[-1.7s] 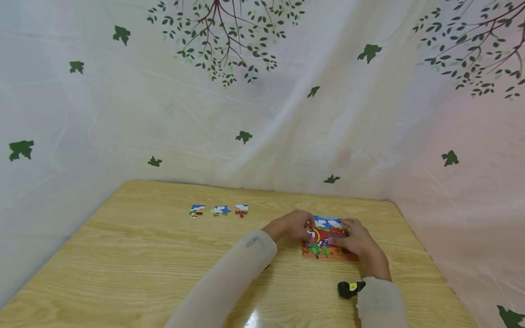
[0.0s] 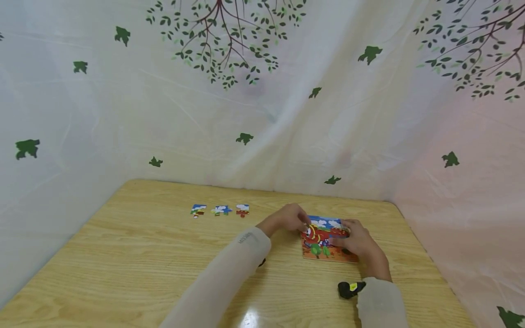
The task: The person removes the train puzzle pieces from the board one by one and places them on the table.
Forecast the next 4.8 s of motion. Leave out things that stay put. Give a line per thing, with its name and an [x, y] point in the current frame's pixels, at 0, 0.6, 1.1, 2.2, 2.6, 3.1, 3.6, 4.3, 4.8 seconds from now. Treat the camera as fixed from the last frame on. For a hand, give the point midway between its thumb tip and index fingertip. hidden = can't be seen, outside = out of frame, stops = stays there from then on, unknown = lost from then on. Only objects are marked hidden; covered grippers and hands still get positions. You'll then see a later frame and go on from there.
puzzle piece with train face: [309, 231] [295, 228] [280, 226] [228, 224] [209, 224] [191, 226] [189, 235] [189, 237] [188, 240]
left hand: [309, 228] [296, 223] [280, 220] [230, 217] [211, 217] [194, 221] [191, 229] stops

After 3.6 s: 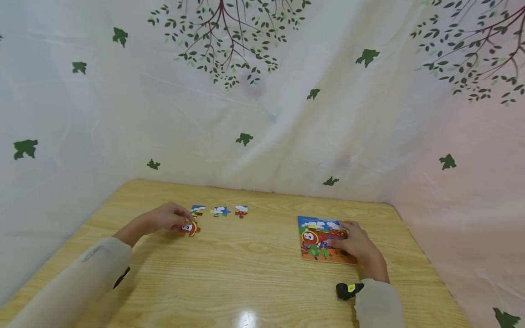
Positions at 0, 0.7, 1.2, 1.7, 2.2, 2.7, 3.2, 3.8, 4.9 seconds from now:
left hand: [192, 222] [191, 224] [191, 225] [206, 219] [233, 216] [260, 214] [280, 215] [309, 225] [319, 236]

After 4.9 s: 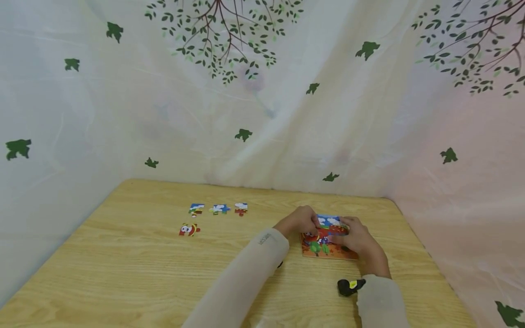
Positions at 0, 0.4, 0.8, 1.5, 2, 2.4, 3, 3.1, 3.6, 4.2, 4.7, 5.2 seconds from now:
red puzzle piece with blue wheel: [324, 235] [324, 235] [324, 235] [323, 234] [322, 234] [321, 233] [310, 223] [307, 222] [294, 218] [269, 219] [243, 220] [226, 226]
left hand: [319, 232] [318, 232] [319, 231] [318, 228] [317, 227] [315, 224] [308, 217] [304, 216] [289, 212] [264, 213] [239, 213] [222, 218]

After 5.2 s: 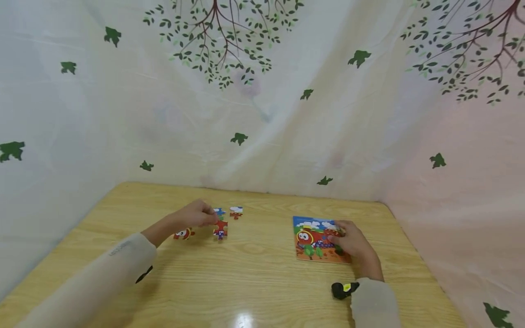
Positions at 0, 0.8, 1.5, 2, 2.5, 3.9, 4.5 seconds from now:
left hand: [217, 221] [209, 227] [209, 227] [229, 219] [262, 216] [317, 230] [324, 239]

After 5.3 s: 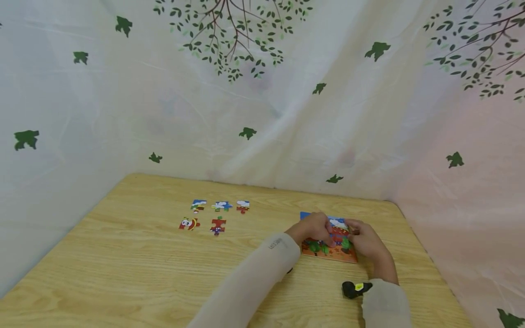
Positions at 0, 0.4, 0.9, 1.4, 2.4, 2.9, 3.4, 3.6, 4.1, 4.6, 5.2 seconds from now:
red and green puzzle piece: [340, 236] [339, 236] [338, 234] [338, 234] [338, 233] [332, 231] [316, 224] [311, 221] [291, 219] [266, 219] [247, 222]
left hand: [333, 240] [333, 241] [333, 237] [332, 237] [331, 238] [325, 233] [312, 224] [307, 222] [286, 219] [260, 219] [242, 222]

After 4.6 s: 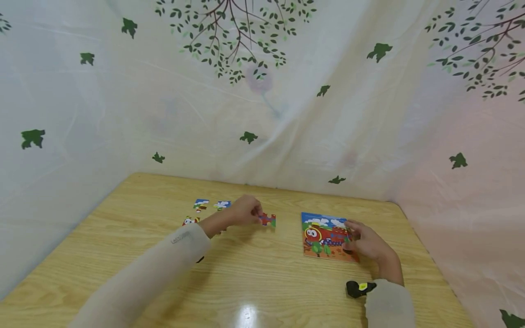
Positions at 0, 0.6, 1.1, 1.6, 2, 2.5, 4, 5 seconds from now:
red and green puzzle piece: [267, 220] [249, 223] [243, 225] stops
left hand: [262, 219] [244, 223] [238, 225] [236, 224] [236, 224] [236, 224] [266, 220] [300, 233]

